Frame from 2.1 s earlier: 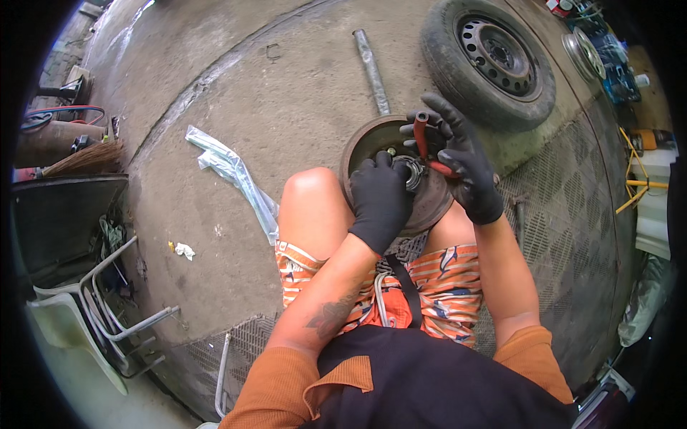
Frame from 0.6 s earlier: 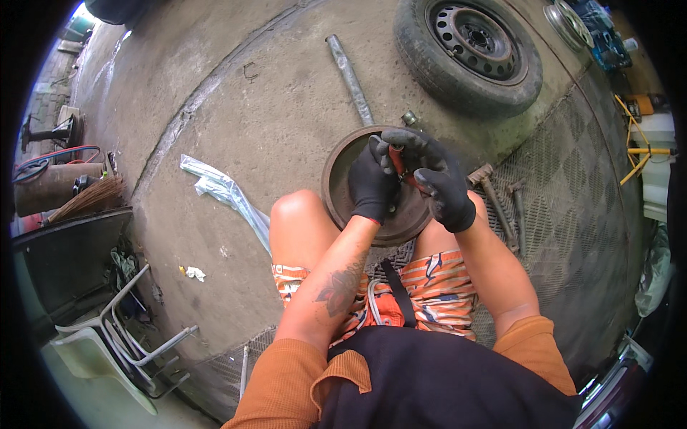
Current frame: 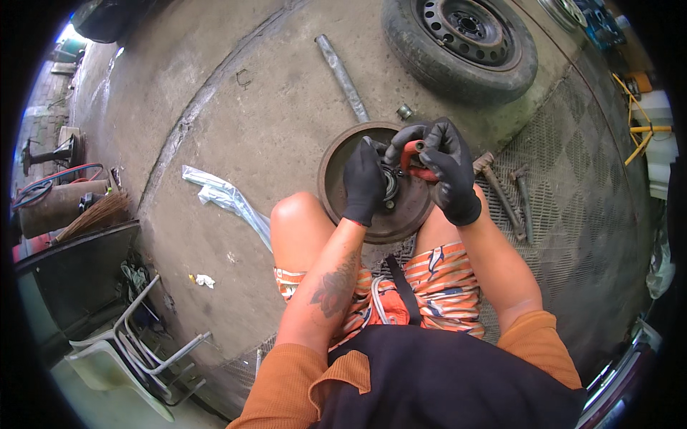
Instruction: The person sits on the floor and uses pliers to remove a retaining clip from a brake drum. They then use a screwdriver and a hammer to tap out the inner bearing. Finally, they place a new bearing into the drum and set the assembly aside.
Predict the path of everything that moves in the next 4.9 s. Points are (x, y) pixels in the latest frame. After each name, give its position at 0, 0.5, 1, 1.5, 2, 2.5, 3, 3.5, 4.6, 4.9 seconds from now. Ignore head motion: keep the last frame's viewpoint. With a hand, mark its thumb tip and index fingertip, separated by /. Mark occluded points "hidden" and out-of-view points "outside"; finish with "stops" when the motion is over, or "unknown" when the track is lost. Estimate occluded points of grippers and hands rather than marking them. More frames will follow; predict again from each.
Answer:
red-handled pliers: (409, 164) (413, 163) (407, 167) (397, 161) (402, 164) (416, 163) (407, 162) (380, 156) (406, 169) (407, 171)
left hand: (374, 146)/(377, 148) (381, 150)/(380, 154) (369, 146)/(375, 145) (372, 142)/(384, 148) (384, 189)/(370, 155) (377, 185)/(371, 163) (369, 174)/(370, 164) (374, 167)/(378, 159) (377, 169)/(379, 162) (380, 168)/(380, 163)
right hand: (426, 148)/(422, 143) (426, 159)/(432, 156) (404, 179)/(406, 158) (396, 168)/(400, 146) (394, 168)/(401, 142) (424, 132)/(436, 123) (404, 144)/(410, 140) (387, 165)/(375, 149) (427, 165)/(411, 132) (431, 169)/(415, 134)

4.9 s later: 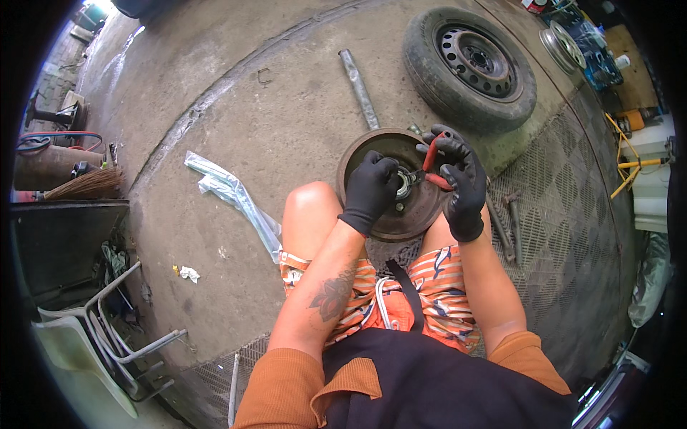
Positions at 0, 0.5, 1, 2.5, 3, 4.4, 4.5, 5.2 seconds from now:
left hand: (394, 174)/(395, 169) (395, 174)/(396, 170) (396, 176)/(396, 169) (393, 141)/(393, 163) (398, 160)/(393, 165) (402, 153)/(394, 160) (401, 153)/(395, 159) (395, 149)/(392, 157)
right hand: (449, 171)/(438, 139) (446, 175)/(435, 138) (445, 177)/(435, 138) (434, 179)/(429, 128) (435, 180)/(422, 132) (439, 171)/(441, 140) (440, 173)/(438, 144) (444, 175)/(423, 147)

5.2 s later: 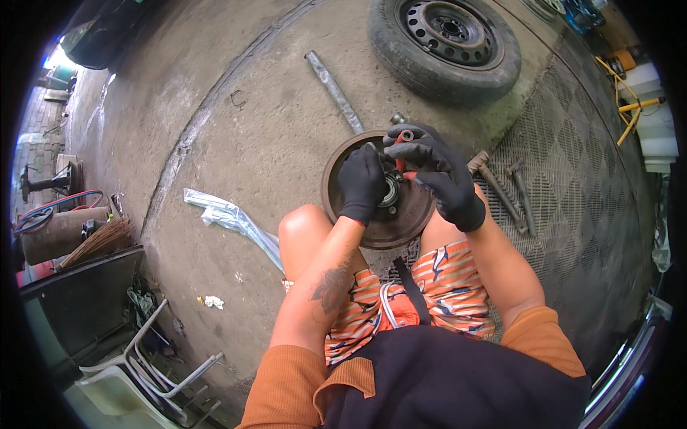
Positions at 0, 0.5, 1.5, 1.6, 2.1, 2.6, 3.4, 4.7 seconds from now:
red-handled pliers: (403, 166) (400, 172) (400, 179) (399, 178) (408, 186) (417, 171) (421, 186) (401, 176)
left hand: (374, 151)/(374, 158) (374, 153)/(374, 155) (379, 155)/(376, 155) (378, 155)/(375, 155) (383, 158)/(379, 161) (389, 160)/(386, 162) (373, 188)/(368, 177) (379, 186)/(367, 171)
right hand: (423, 179)/(395, 153) (417, 187)/(393, 160) (418, 199)/(394, 172) (418, 201)/(397, 172) (417, 208)/(386, 168) (435, 184)/(425, 151) (437, 185)/(425, 143) (422, 174)/(408, 164)

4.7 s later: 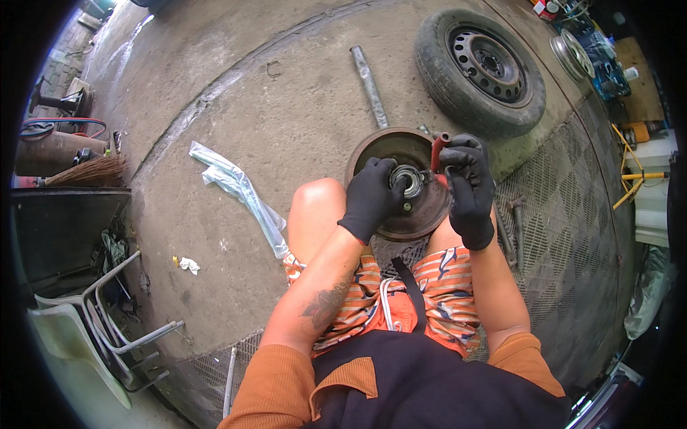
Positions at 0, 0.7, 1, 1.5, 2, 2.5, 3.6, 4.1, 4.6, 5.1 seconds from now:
red-handled pliers: (437, 168) (437, 168) (433, 169) (415, 161) (374, 166) (432, 160) (430, 165) (427, 166) (427, 165) (435, 165)
left hand: (401, 181)/(393, 164) (403, 182)/(404, 165) (399, 182)/(403, 167) (406, 187)/(407, 170) (413, 192)/(410, 178) (404, 182)/(403, 167) (397, 179)/(403, 165) (397, 180)/(403, 165) (393, 145)/(394, 146) (415, 160)/(411, 163)
right hand: (455, 172)/(447, 158) (455, 171)/(447, 156) (452, 174)/(442, 154) (434, 188)/(414, 161) (390, 214)/(370, 178) (440, 183)/(426, 137) (442, 181)/(430, 140) (438, 185)/(441, 118) (441, 185)/(433, 126) (445, 187)/(433, 130)

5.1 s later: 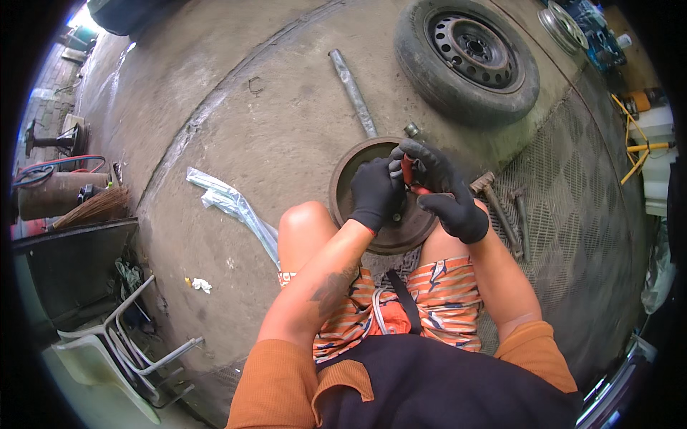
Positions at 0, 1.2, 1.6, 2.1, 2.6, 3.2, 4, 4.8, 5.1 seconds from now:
red-handled pliers: (411, 181) (432, 176) (429, 181) (414, 177) (464, 170) (422, 175) (417, 163) (416, 164) (449, 157)
left hand: (400, 167)/(397, 170) (397, 166)/(393, 173) (391, 161)/(391, 171) (382, 156)/(388, 163) (380, 151)/(385, 146) (417, 176)/(427, 171) (417, 164)/(422, 160) (416, 165)/(421, 162) (391, 205)/(390, 187)
right hand: (424, 203)/(405, 144) (431, 190)/(418, 166) (433, 192)/(420, 165) (430, 184)/(421, 153) (527, 154)/(495, 136) (483, 146)/(462, 119) (443, 167)/(422, 134) (443, 172)/(419, 135) (485, 163)/(473, 117)

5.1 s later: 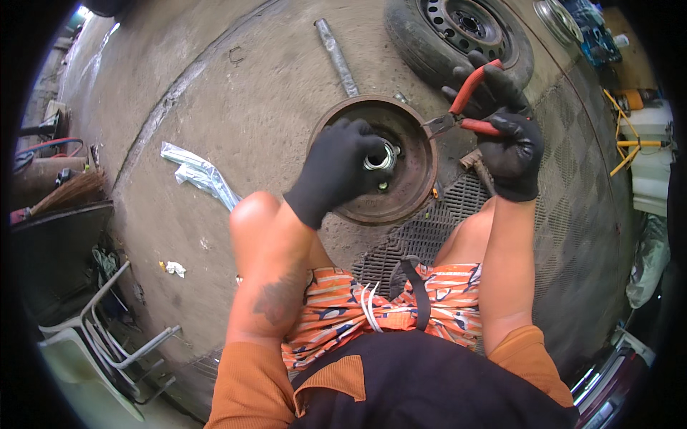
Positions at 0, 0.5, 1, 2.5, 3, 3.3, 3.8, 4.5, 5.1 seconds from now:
red-handled pliers: (457, 114) (450, 105) (430, 124) (423, 141) (421, 137) (426, 141) (427, 151) (438, 151) (435, 148)
left hand: (383, 172)/(383, 152) (369, 162)/(366, 155) (364, 143)/(354, 141) (368, 146)/(356, 144) (368, 147)/(355, 145) (368, 145)/(355, 142) (377, 175)/(378, 141) stops
right hand: (501, 122)/(485, 70) (486, 118)/(484, 86) (468, 119)/(450, 74) (458, 142)/(451, 95) (458, 141)/(447, 91) (464, 142)/(457, 93) (462, 153)/(463, 113) (482, 162)/(482, 120) (479, 159)/(479, 115)

